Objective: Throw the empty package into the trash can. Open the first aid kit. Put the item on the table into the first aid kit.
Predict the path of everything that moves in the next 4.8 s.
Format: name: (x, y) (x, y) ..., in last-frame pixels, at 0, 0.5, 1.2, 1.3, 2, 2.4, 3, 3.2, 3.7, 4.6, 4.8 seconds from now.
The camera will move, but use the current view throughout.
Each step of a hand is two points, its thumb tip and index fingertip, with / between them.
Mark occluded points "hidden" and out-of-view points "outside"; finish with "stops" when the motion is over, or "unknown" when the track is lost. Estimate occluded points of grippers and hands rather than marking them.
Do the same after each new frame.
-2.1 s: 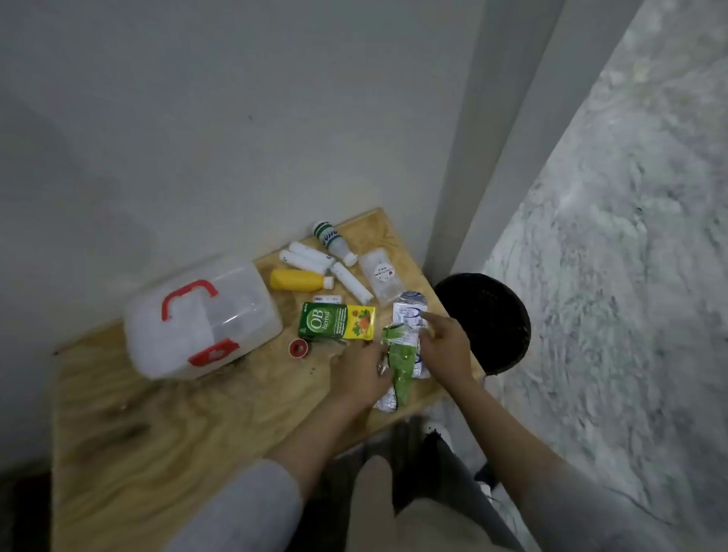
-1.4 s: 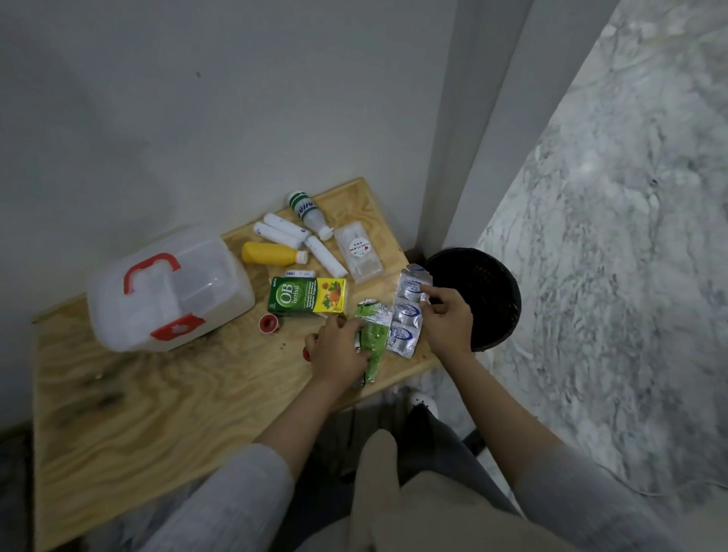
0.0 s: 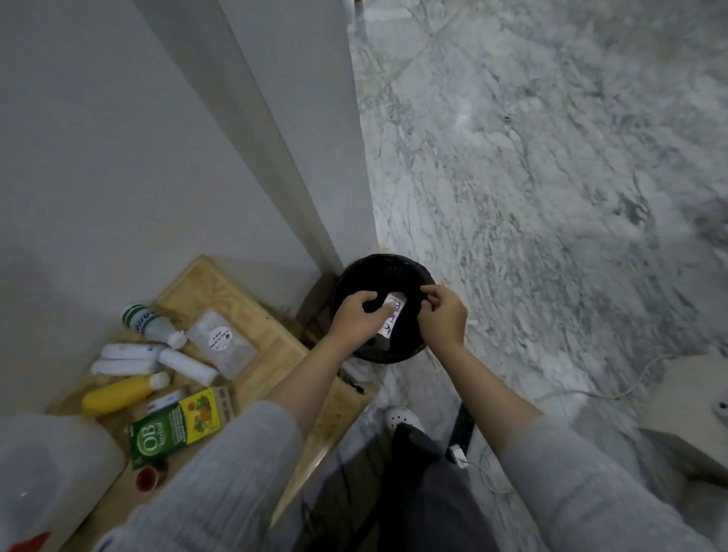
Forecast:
first aid kit with clear lid and red handle: (45, 484) (45, 484) (45, 484) (45, 484) (11, 509) outside outside outside outside stops
yellow bottle with white cap: (123, 394) (123, 394) (123, 394) (123, 394) (123, 394) (123, 394) (123, 394) (123, 394) (123, 394) outside outside
left hand: (394, 300)/(376, 290) (261, 385)/(249, 361) outside outside outside outside outside outside outside outside outside
right hand: (429, 303)/(422, 290) (321, 342)/(316, 327) outside outside outside outside outside outside (116, 390)/(107, 383) outside outside

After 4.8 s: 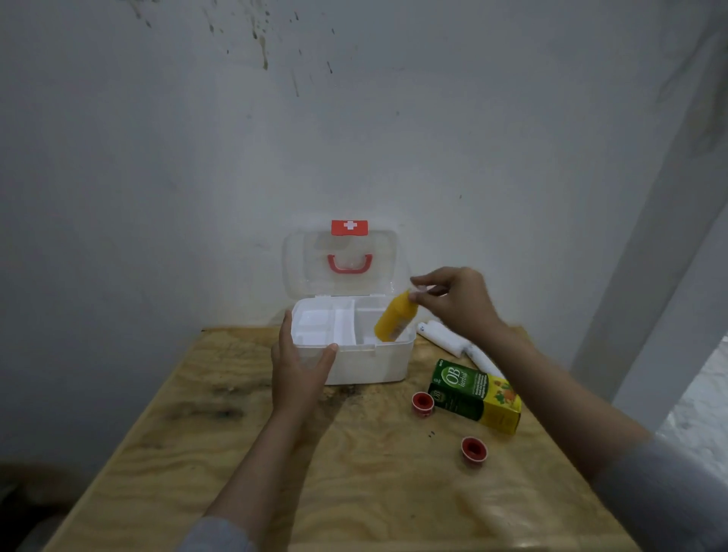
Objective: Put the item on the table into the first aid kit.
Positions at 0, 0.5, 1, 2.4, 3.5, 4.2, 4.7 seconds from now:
yellow bottle with white cap: (397, 315) (366, 335) stops
green and yellow medicine box: (477, 396) (477, 396) (477, 396) (376, 319) hidden hidden hidden
left hand: (334, 343)/(289, 310) (335, 343)/(290, 309) (340, 338)/(295, 304) (340, 340)/(303, 304) stops
right hand: (412, 296)/(414, 281) (375, 332)/(373, 317) (488, 400)/(482, 368) (375, 318)/(377, 301) (391, 326)/(369, 320) (477, 339)/(487, 326) (484, 337)/(493, 332)

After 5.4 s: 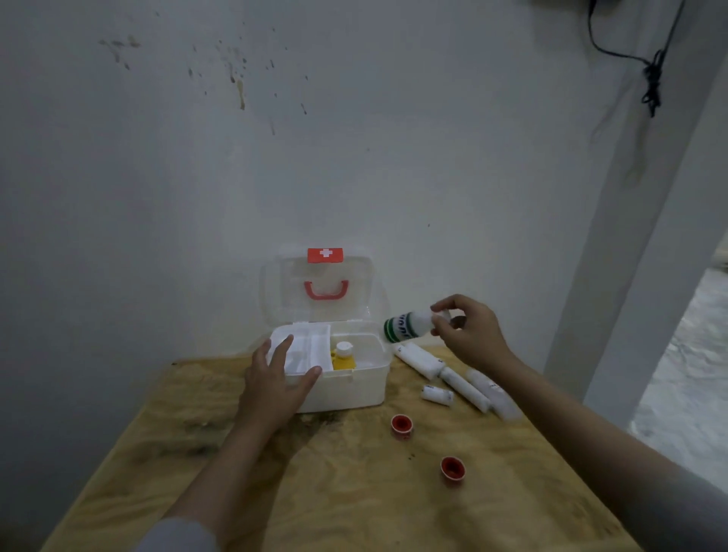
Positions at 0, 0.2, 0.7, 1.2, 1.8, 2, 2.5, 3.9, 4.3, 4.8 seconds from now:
white bottle with green striped label: (412, 326) (383, 344) (367, 353) stops
long white gauze roll: (464, 389) (464, 389) (460, 385) (455, 381) (444, 348) (437, 335) (426, 328) (318, 349) stops
pair of white gauze rolls: (419, 360) (419, 360) (419, 360) (419, 360) (419, 360) (419, 360) (419, 360) (419, 360) (413, 355) (401, 305)
right hand: (435, 317)/(433, 311) (405, 330)/(398, 323) (400, 338)/(372, 335) (465, 387)/(465, 383) (451, 344)/(445, 339) (446, 334)/(444, 332) (427, 332)/(431, 333) (411, 328)/(408, 331) (417, 371)/(414, 360) (404, 314)/(403, 300)

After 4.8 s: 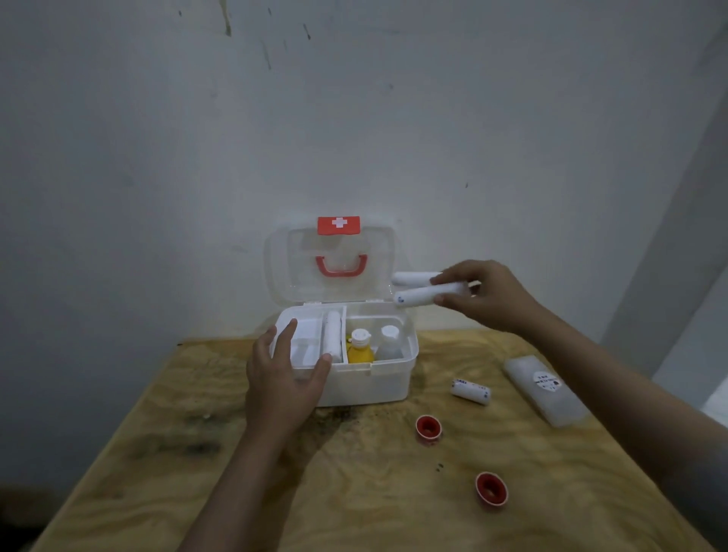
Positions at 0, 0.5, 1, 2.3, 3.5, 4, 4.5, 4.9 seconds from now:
pair of white gauze rolls: (430, 288) (400, 317) stops
clear plastic case with round label: (545, 389) (545, 389) (545, 389) (374, 306) (362, 324) stops
red tape roll: (491, 491) (491, 491) (491, 491) (491, 491) (491, 491) (491, 491) (491, 491) (432, 462)
right hand: (435, 298)/(433, 281) (401, 329)/(387, 318) (517, 367)/(519, 351) (392, 298)/(387, 288) (383, 296)/(376, 303) (389, 296)/(386, 301) (484, 521)/(464, 452) (423, 483)/(424, 426)

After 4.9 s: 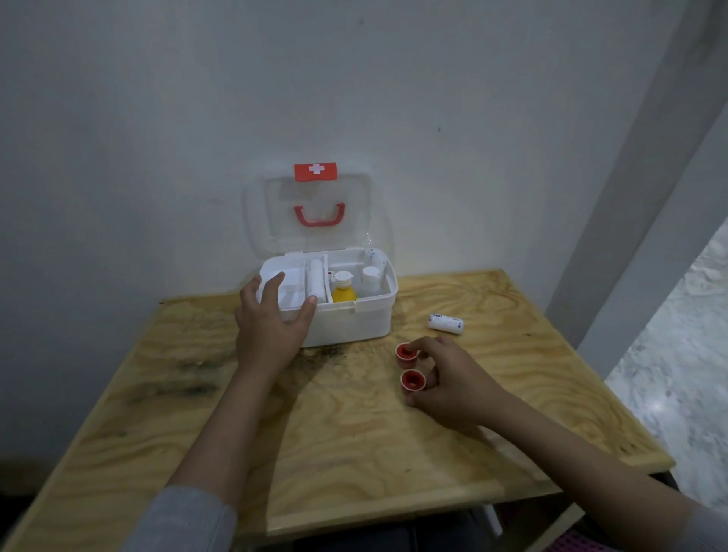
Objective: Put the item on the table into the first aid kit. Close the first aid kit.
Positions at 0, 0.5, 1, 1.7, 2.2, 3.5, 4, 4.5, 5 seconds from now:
red tape roll: (413, 381) (408, 374) (392, 371) (300, 256) (269, 276) stops
red tape roll: (406, 354) (402, 351) (410, 362) (323, 248) (286, 264) stops
short white gauze roll: (446, 324) (446, 324) (446, 324) hidden hidden (387, 250) (286, 295) stops
left hand: (312, 297)/(280, 272) (311, 298)/(280, 274) (312, 299)/(281, 275) (310, 299)/(262, 268) stops
right hand: (406, 398)/(405, 352) (400, 395)/(399, 360) (396, 386)/(394, 369) (298, 266)/(306, 255) (271, 276)/(275, 266) (392, 256)/(394, 244) (291, 279)/(285, 261) (327, 192)/(325, 171) (332, 164)/(331, 165)

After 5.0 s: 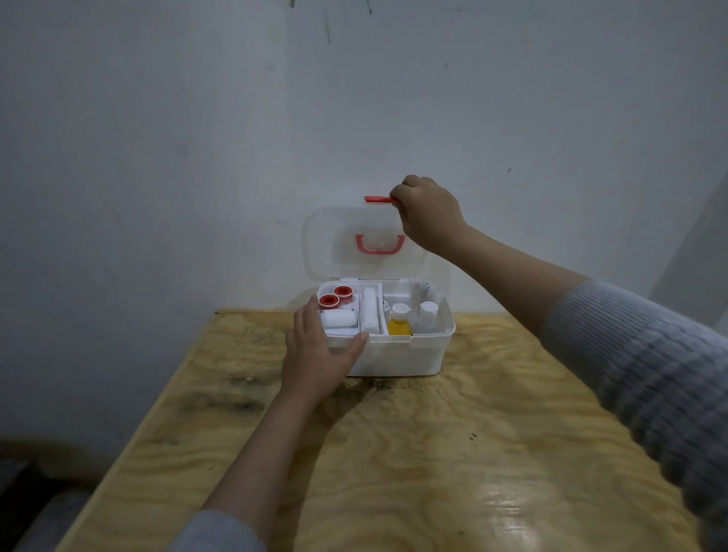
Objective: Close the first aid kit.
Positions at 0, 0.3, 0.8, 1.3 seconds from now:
first aid kit with clear lid and red handle: (382, 305) (382, 310) (382, 326) (378, 326)
left hand: (365, 332)/(317, 293) (368, 331)/(306, 289) (366, 337)/(344, 290) (369, 341)/(343, 294)
right hand: (401, 197)/(399, 198) (402, 231)/(397, 228) (392, 312)/(395, 321) (390, 337)/(394, 309)

